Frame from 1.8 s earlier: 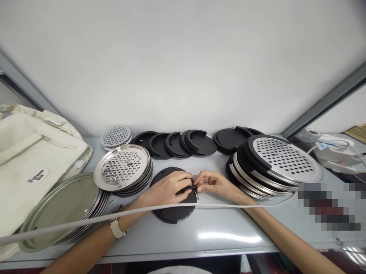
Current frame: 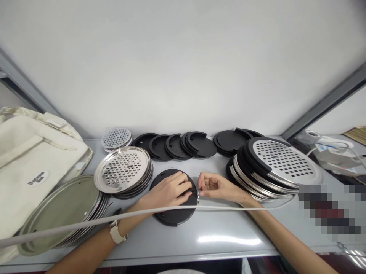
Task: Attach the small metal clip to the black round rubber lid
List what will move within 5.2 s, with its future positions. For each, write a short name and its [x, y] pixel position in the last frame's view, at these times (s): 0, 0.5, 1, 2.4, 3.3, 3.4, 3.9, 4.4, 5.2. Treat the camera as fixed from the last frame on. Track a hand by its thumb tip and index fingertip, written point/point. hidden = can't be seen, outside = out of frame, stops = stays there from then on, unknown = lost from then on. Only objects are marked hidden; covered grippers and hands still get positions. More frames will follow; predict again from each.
right hand: [201, 194]/[202, 190] [199, 192]/[199, 188] [199, 193]/[196, 184] [198, 190]/[196, 185] [198, 188]/[195, 184] [198, 188]/[195, 184] [198, 187]/[195, 184] [196, 187]/[195, 185] [196, 186]/[191, 184]

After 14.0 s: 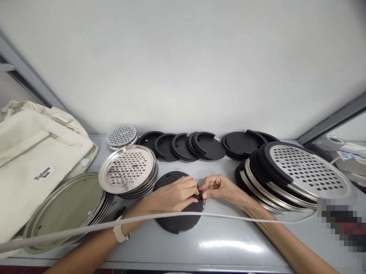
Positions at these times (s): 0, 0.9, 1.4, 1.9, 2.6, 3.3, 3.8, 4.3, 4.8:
left hand: [199, 201]/[199, 201] [200, 203]/[200, 198] [201, 209]/[206, 203] [203, 208]/[198, 197] [201, 205]/[198, 197] [201, 205]/[198, 198] [200, 200]/[197, 195] stops

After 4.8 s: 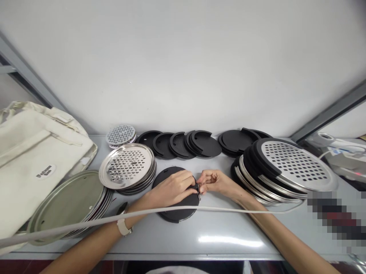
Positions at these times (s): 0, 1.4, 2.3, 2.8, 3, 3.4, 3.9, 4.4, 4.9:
small metal clip with ring: [198, 191] [197, 192] [198, 186] [200, 184] [201, 183] [197, 178] stops
left hand: [197, 191]/[193, 190] [196, 191]/[193, 190] [195, 191]/[193, 187] [196, 185]/[193, 182] [195, 184]/[193, 180] [196, 184]/[199, 177] [196, 184]/[202, 175] [196, 184]/[201, 174] [196, 184]/[199, 174]
right hand: [201, 190]/[201, 184] [198, 189]/[201, 184] [198, 182]/[195, 181] [197, 178]/[197, 180] [197, 178]/[195, 179] [199, 177]/[197, 171] [201, 178]/[198, 173] [200, 177]/[197, 174] [201, 177]/[197, 176]

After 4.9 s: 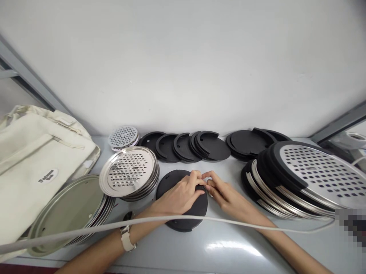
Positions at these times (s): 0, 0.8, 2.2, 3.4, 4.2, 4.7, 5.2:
small metal clip with ring: [206, 185] [205, 190] [205, 195] stops
left hand: [202, 192]/[205, 181] [203, 192]/[205, 183] [201, 194]/[206, 184] [198, 193]/[201, 187] [196, 196]/[192, 195] stops
right hand: [207, 185]/[203, 183] [207, 187]/[204, 182] [206, 191]/[208, 186] [205, 191]/[204, 187] [204, 193]/[202, 186] stops

